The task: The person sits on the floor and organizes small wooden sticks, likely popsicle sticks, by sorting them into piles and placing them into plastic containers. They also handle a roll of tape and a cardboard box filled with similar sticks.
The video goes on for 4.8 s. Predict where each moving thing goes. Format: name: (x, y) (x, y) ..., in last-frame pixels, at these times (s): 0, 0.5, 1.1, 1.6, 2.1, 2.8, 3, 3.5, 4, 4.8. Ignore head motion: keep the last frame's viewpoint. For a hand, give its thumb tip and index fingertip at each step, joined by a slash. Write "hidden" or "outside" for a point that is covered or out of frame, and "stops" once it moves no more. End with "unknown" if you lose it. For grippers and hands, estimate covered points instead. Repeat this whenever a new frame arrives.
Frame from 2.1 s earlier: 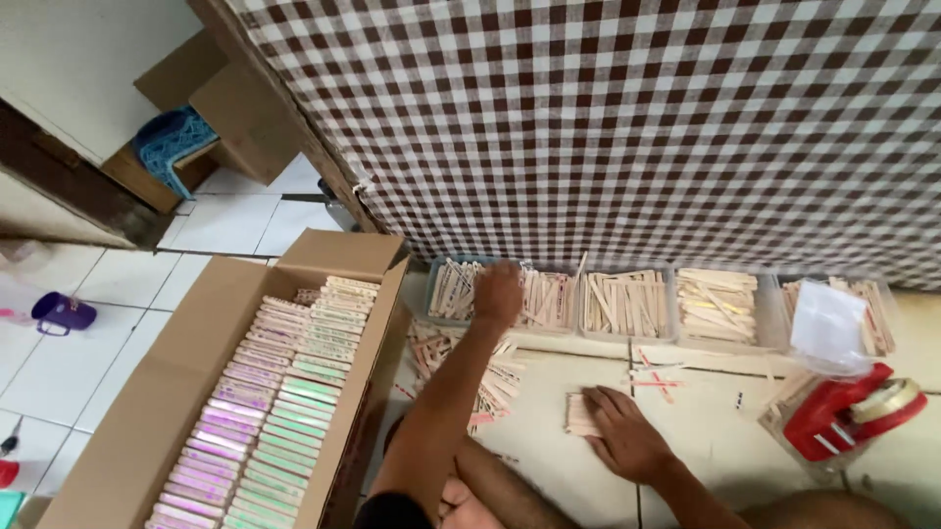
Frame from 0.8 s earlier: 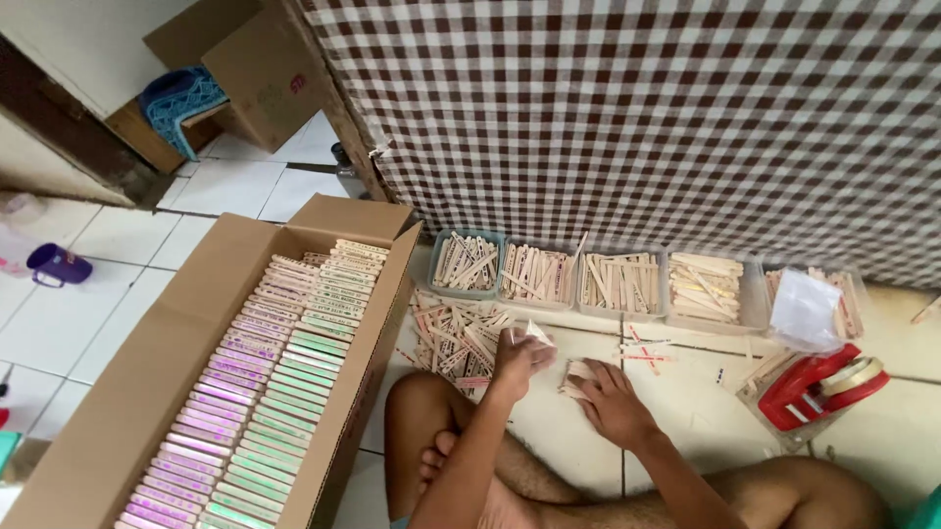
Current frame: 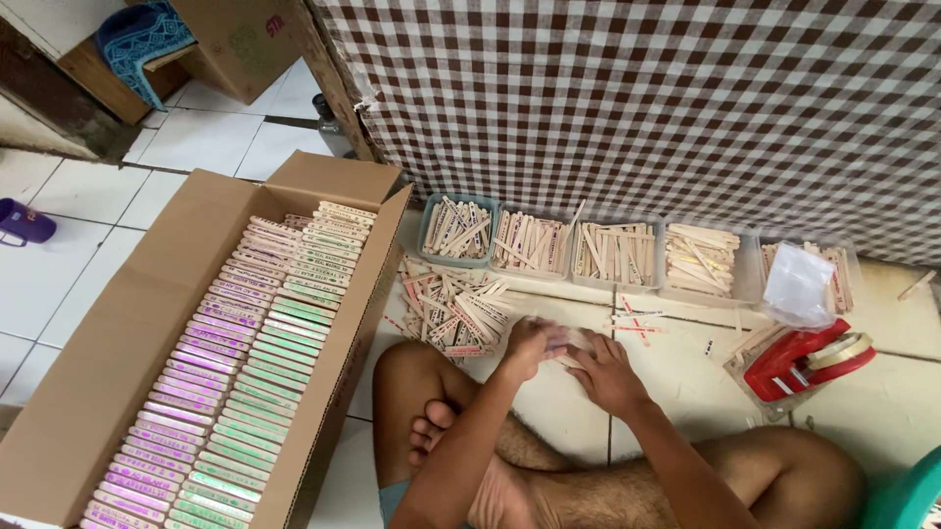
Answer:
small clear plastic bag: (556, 339) (555, 333) (570, 313) (536, 308) (532, 320) (522, 313) (531, 317) (531, 319) (545, 330) (552, 341)
left hand: (562, 326)/(555, 324) (565, 328)/(552, 323) (555, 329)/(555, 322) (560, 316)/(542, 317) (544, 358)/(540, 338) (546, 336)/(542, 338) (546, 345)/(551, 325) (549, 343)/(545, 342) (556, 351)/(560, 341) (560, 353)/(562, 340)
right hand: (570, 371)/(565, 351) (570, 371)/(564, 351) (571, 372)/(564, 352) (572, 372)/(567, 352) (574, 369)/(564, 352) (575, 368)/(580, 353) (577, 365)/(586, 351) (580, 362)/(590, 350) (585, 358)/(595, 346) (577, 364)/(585, 350)

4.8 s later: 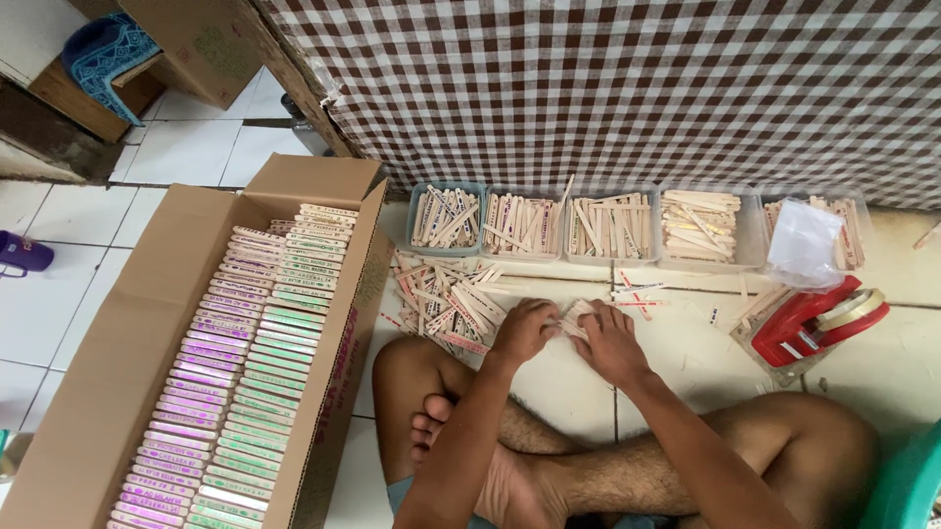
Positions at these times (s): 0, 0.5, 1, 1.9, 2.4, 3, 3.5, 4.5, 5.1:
bundle of wooden popsicle sticks: (578, 319) (574, 325) (576, 336) (558, 344) (556, 344) (564, 344) (567, 345) (605, 338) (600, 336)
small clear plastic bag: (547, 319) (546, 324) (552, 330) (530, 351) (532, 348) (534, 338) (533, 335) (510, 314) (512, 300)
left hand: (556, 331)/(557, 317) (562, 335)/(564, 310) (568, 343)/(567, 312) (547, 330)/(545, 326) (552, 325)/(546, 316) (540, 361)/(551, 323) (546, 376)/(561, 324) (549, 348)/(542, 317) (588, 315)/(588, 304)
right hand: (575, 340)/(583, 325) (570, 346)/(577, 324) (565, 356)/(576, 330) (558, 365)/(567, 345) (556, 365)/(564, 347) (573, 377)/(568, 324) (575, 369)/(578, 327) (608, 359)/(617, 329) (584, 331)/(587, 317)

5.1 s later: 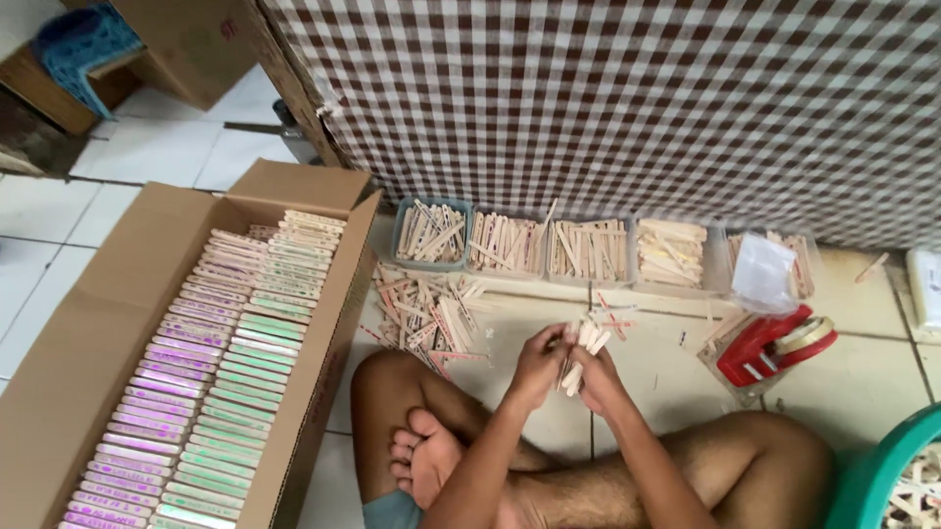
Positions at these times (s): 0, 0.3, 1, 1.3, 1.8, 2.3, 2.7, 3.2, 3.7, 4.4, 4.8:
bundle of wooden popsicle sticks: (582, 356) (581, 345) (572, 340) (576, 340) (578, 333) (573, 342) (578, 334) (594, 328) (582, 323) (564, 326) (561, 325)
left hand: (572, 334)/(572, 324) (559, 325)/(567, 321) (551, 323)/(562, 307) (549, 323)/(559, 319) (541, 316)/(555, 316) (540, 322)/(542, 323) (546, 324)/(548, 318) (535, 317)/(539, 317) (537, 320)/(537, 320) (540, 317)/(547, 319) (543, 322)/(538, 314)
right hand: (567, 350)/(569, 337) (560, 342)/(567, 329) (557, 338)/(560, 347) (560, 337)/(565, 349) (559, 331)/(565, 333) (551, 336)/(556, 332) (564, 336)/(572, 331) (572, 319)/(582, 316) (571, 332)/(577, 318) (558, 337)/(560, 347) (560, 340)/(562, 342)

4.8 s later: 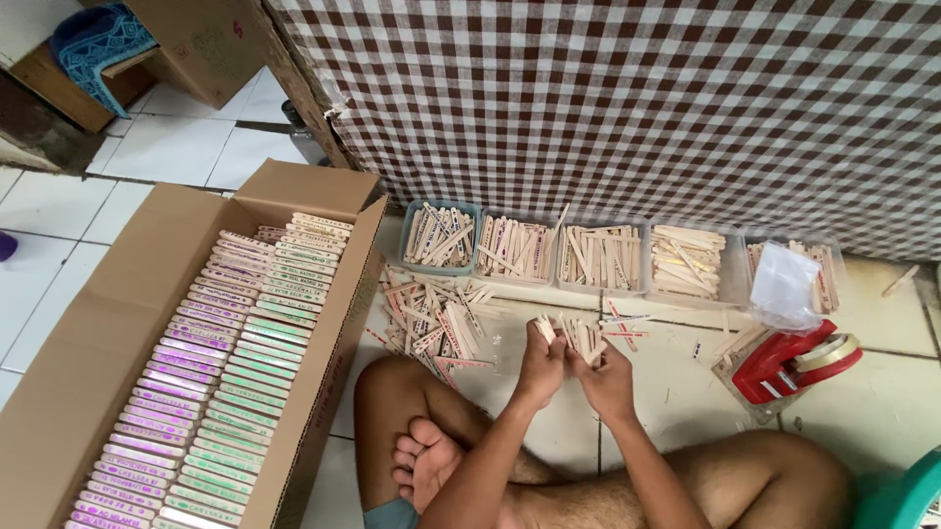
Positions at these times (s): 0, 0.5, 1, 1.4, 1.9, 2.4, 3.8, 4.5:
right hand: (575, 354)/(577, 355) (570, 354)/(572, 356) (597, 329)/(613, 331) (585, 348)/(584, 339) (575, 347)/(578, 357) (573, 341)/(581, 345) (570, 347)/(575, 357) (574, 340)/(581, 335)

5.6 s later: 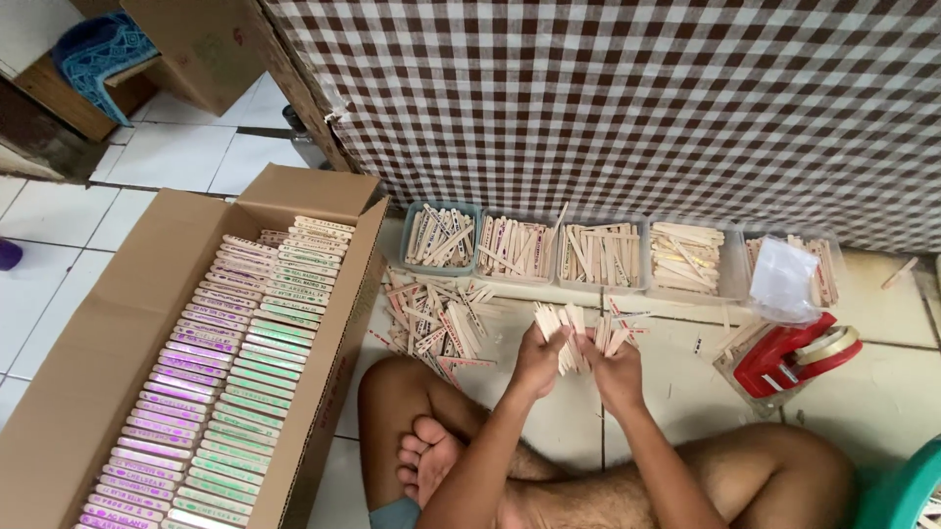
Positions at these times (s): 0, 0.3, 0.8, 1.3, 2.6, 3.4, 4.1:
left hand: (570, 327)/(565, 316) (565, 330)/(558, 317) (565, 325)/(557, 316) (566, 326)/(556, 317) (573, 328)/(566, 319) (566, 326)/(563, 321) (580, 345)/(573, 321)
right hand: (581, 337)/(584, 332) (571, 341)/(577, 337) (578, 336)/(579, 346) (572, 340)/(582, 347) (577, 342)/(582, 349) (588, 331)/(586, 335) (597, 334)/(609, 348)

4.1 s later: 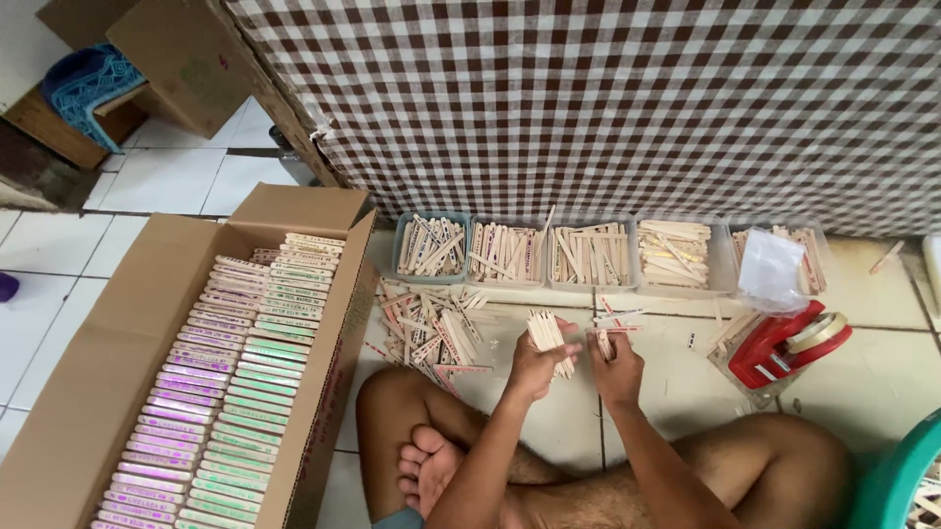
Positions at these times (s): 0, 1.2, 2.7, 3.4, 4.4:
left hand: (572, 347)/(564, 325) (569, 327)/(569, 331) (571, 335)/(563, 332) (571, 332)/(566, 328) (564, 328)/(559, 329)
right hand: (589, 336)/(601, 349) (571, 342)/(575, 328) (579, 338)/(584, 328) (578, 340)/(586, 329) (566, 345)/(565, 333)

